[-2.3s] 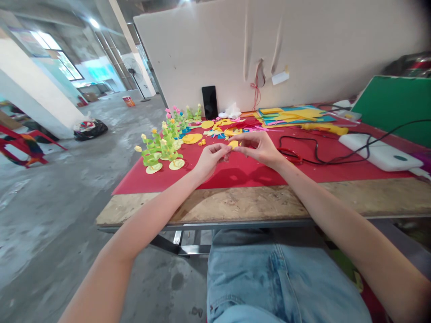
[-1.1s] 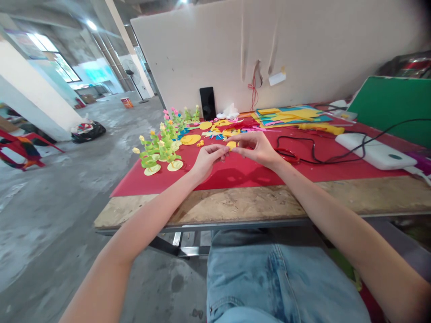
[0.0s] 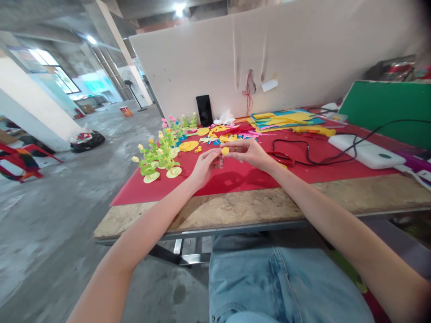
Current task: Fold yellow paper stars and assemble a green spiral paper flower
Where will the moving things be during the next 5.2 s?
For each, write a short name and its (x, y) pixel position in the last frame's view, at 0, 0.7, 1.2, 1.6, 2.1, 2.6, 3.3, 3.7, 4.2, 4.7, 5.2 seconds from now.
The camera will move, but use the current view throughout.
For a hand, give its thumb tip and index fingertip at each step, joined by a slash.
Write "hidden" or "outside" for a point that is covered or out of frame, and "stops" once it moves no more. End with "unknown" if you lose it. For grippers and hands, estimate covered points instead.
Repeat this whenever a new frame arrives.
left hand: (221, 151)/(223, 154) (224, 155)/(226, 157) (227, 156)/(222, 161) (228, 156)/(223, 162) (228, 156)/(228, 162) (224, 155)/(224, 161) (223, 152)/(223, 159) (226, 153)/(222, 162) (224, 152)/(223, 159) (224, 153)/(222, 161) (227, 156)/(224, 165)
right hand: (227, 156)/(219, 148) (229, 159)/(219, 152) (228, 160)/(220, 153) (227, 160)/(221, 154) (228, 161)/(221, 156) (230, 157)/(223, 151) (227, 156)/(220, 149) (226, 159)/(218, 150) (227, 157)/(219, 148) (227, 152)/(220, 151) (225, 153)/(226, 154)

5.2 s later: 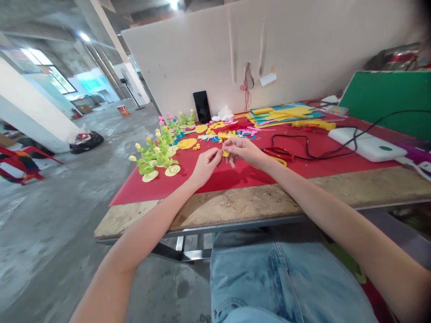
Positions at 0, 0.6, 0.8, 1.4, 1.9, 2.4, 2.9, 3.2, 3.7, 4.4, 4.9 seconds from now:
left hand: (225, 152)/(222, 162) (226, 153)/(229, 159) (225, 153)/(227, 156) (223, 149)/(225, 154) (224, 150)/(227, 154) (225, 153)/(223, 161) (223, 152)/(221, 158) (221, 149)/(221, 158) (220, 149)/(223, 155) stops

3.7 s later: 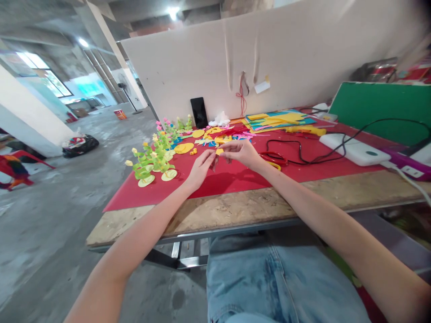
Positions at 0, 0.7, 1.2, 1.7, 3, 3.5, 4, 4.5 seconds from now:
small folded yellow paper star: (220, 152) (220, 153) (220, 152) (221, 154) (221, 158) (221, 159) (221, 160) (224, 159)
left hand: (216, 154)/(219, 159) (218, 157)/(219, 160) (219, 157)/(219, 159) (219, 159)/(219, 161) stops
right hand: (220, 156)/(218, 152) (221, 159)/(218, 152) (221, 158)/(218, 151) (221, 159)/(219, 152) (222, 162)/(218, 158) (221, 164)/(218, 160) (221, 165)/(217, 161) (228, 164)/(220, 157)

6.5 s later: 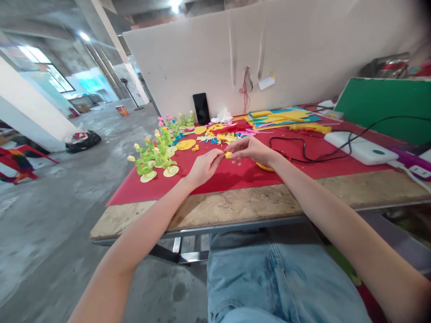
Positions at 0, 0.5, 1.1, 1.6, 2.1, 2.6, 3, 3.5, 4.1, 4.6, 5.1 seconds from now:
left hand: (223, 157)/(223, 161) (224, 161)/(224, 161) (226, 164)/(225, 167) (224, 160)/(224, 163) (222, 158)/(223, 162) (222, 159)/(221, 161) (222, 159)/(220, 165) (223, 158)/(223, 161) (221, 159)/(222, 160) (223, 162)/(218, 170) (223, 155)/(221, 163)
right hand: (233, 159)/(225, 152) (230, 159)/(226, 153) (230, 163)/(227, 159) (233, 157)/(227, 154) (231, 157)/(226, 151) (227, 158)/(224, 153) (225, 159)/(223, 155) (229, 155)/(223, 151) (227, 158)/(224, 152) (227, 160)/(224, 157) (223, 151)/(230, 159)

